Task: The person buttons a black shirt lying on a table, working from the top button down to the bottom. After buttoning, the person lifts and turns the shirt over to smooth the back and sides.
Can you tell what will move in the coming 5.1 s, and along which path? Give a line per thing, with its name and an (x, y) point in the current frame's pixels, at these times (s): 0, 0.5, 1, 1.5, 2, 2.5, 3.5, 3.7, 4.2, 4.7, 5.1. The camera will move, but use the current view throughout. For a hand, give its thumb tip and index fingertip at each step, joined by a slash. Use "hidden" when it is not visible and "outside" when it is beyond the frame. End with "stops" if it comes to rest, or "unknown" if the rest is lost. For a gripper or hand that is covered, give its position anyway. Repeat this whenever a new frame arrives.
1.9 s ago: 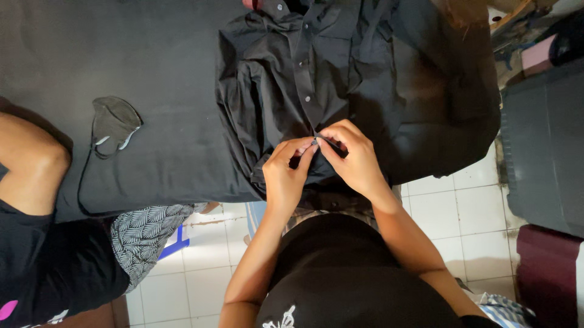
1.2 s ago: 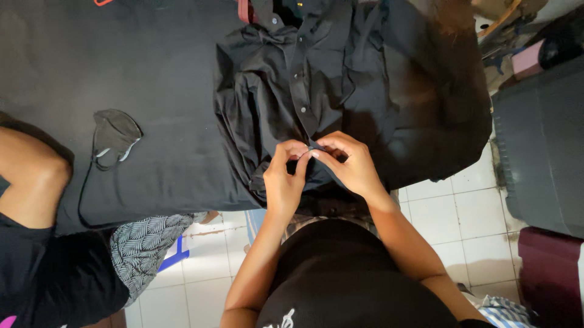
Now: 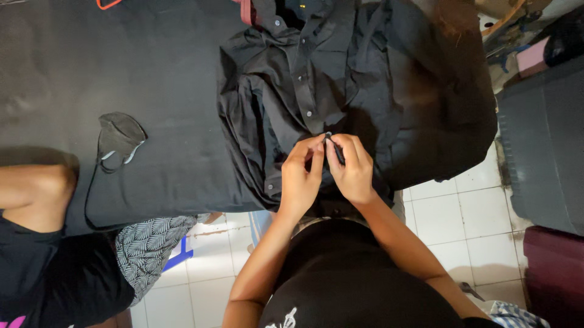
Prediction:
left hand: (320, 147)/(322, 135) (320, 148)/(319, 137) (326, 148)/(323, 134) (284, 118)/(274, 122) (269, 74)/(240, 58) (285, 134)/(267, 118) (278, 162)/(284, 136) (284, 163)/(288, 137) (294, 148)/(294, 144) stops
right hand: (329, 142)/(334, 137) (332, 139)/(331, 137) (337, 136)/(331, 140) (325, 126)/(323, 116) (322, 90)/(331, 55) (301, 134)/(318, 124) (327, 137)/(326, 130) (317, 142)/(323, 137) (304, 148)/(308, 141) stops

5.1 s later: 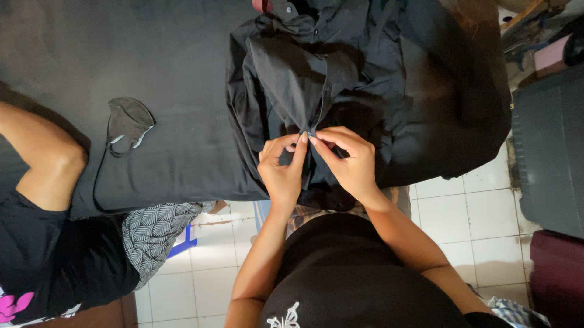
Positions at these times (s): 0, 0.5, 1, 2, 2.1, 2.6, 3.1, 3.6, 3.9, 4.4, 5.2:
left hand: (306, 140)/(300, 136) (304, 137)/(304, 135) (308, 141)/(323, 119) (326, 139)/(322, 125) (324, 138)/(320, 123) (329, 139)/(328, 120) (329, 131)/(331, 107) (326, 128)/(305, 93) (320, 147)/(312, 141) (301, 149)/(297, 125) (332, 160)/(323, 152)
right hand: (314, 140)/(318, 130) (313, 143)/(319, 134) (319, 144)/(324, 133) (331, 136)/(335, 128) (331, 137)/(333, 127) (337, 133)/(337, 135) (344, 126)/(344, 119) (342, 136)/(343, 129) (339, 139)/(335, 127) (356, 136)/(355, 125) (334, 151)/(339, 141)

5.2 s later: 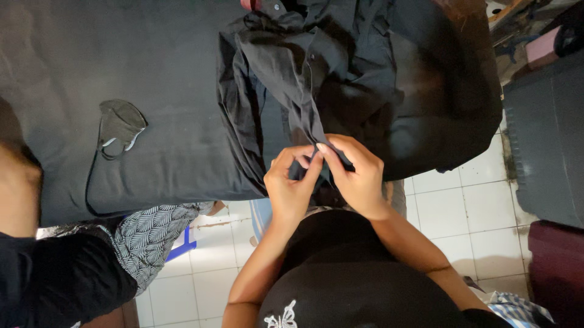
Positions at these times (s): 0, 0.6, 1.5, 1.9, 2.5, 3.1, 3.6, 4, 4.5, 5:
left hand: (321, 155)/(312, 148) (322, 157)/(313, 159) (321, 149)/(314, 146) (318, 153)/(316, 150) (319, 152)/(317, 140) (316, 150)/(305, 146) (309, 147)/(306, 145) stops
right hand: (322, 146)/(327, 136) (351, 139)/(360, 136) (330, 146)/(331, 138) (326, 155)/(326, 140) (328, 146)/(332, 138) (327, 146)/(329, 137) (322, 146)/(327, 139) (324, 148)/(328, 137) (322, 147)/(324, 137) (318, 150)/(320, 140)

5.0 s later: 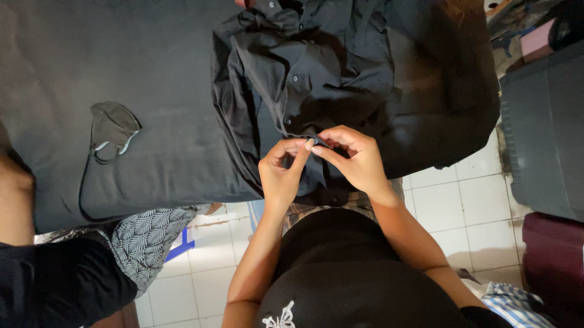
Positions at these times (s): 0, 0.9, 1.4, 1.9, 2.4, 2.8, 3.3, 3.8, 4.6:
left hand: (309, 145)/(308, 142) (307, 147)/(308, 144) (313, 142)/(311, 140) (313, 143)/(312, 140) (315, 147)/(311, 144) (316, 149)/(311, 144) (314, 147)/(311, 145) (315, 146)/(310, 143) (313, 151)/(304, 128)
right hand: (316, 150)/(318, 140) (319, 148)/(318, 138) (326, 145)/(322, 137) (328, 145)/(325, 137) (326, 150)/(325, 143) (326, 151)/(327, 143) (326, 149)/(325, 141) (325, 147)/(324, 138) (320, 151)/(327, 139)

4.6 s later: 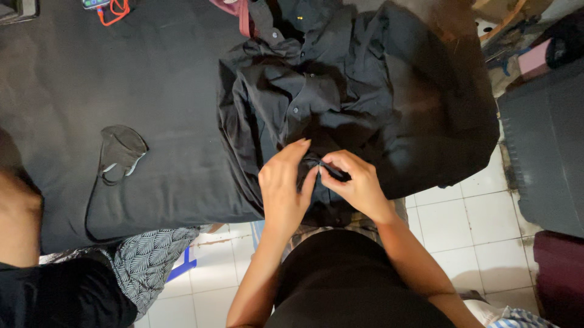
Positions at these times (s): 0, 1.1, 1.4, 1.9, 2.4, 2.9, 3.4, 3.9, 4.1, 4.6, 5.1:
black button-up shirt: (312, 123) (314, 124) (315, 126) (314, 130) (316, 130) (313, 130) (316, 132) (315, 132) (313, 138) (304, 150) (309, 139)
left hand: (313, 170)/(304, 149) (328, 168)/(330, 152) (333, 172)/(332, 154) (329, 174)/(327, 154) (329, 175)/(328, 156) (321, 163)/(320, 156) (320, 157)/(321, 147) (263, 87)/(239, 64) (247, 126)/(247, 112) (243, 94)/(237, 93) (239, 85)/(220, 67)
right hand: (320, 169)/(327, 158) (339, 161)/(341, 151) (339, 162)/(346, 158) (333, 164)/(341, 155) (333, 163)/(340, 155) (328, 166)/(333, 155) (333, 161)/(329, 149) (336, 87)/(342, 58) (351, 96)/(358, 85) (349, 56)/(351, 48) (360, 64)/(360, 46)

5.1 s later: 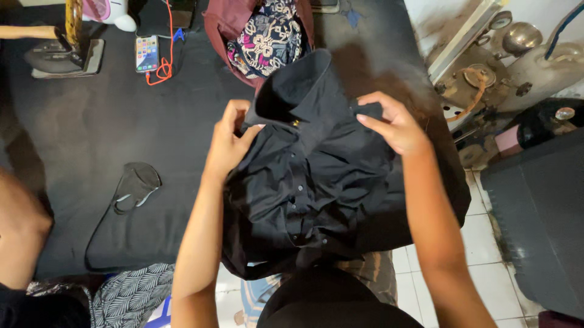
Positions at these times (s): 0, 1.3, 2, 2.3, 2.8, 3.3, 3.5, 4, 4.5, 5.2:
black button-up shirt: (315, 173) (299, 193) (294, 190) (328, 191) (332, 185) (339, 187) (339, 181) (325, 180) (325, 183) (328, 168)
left hand: (264, 124)/(251, 109) (252, 151)/(241, 147) (255, 152)/(248, 145) (276, 190)/(303, 183) (288, 186)/(296, 163) (288, 160)/(308, 139) (280, 131)/(295, 105) (269, 125)/(265, 121) (259, 128)/(264, 124) (223, 84)/(233, 72)
right hand: (360, 118)/(360, 105) (345, 197)/(348, 192) (331, 165)/(333, 164) (416, 121)/(411, 125) (420, 125)/(417, 119) (440, 120)/(434, 114) (459, 113)/(454, 109) (390, 132)/(396, 125) (382, 145)/(381, 143) (439, 121)/(437, 108)

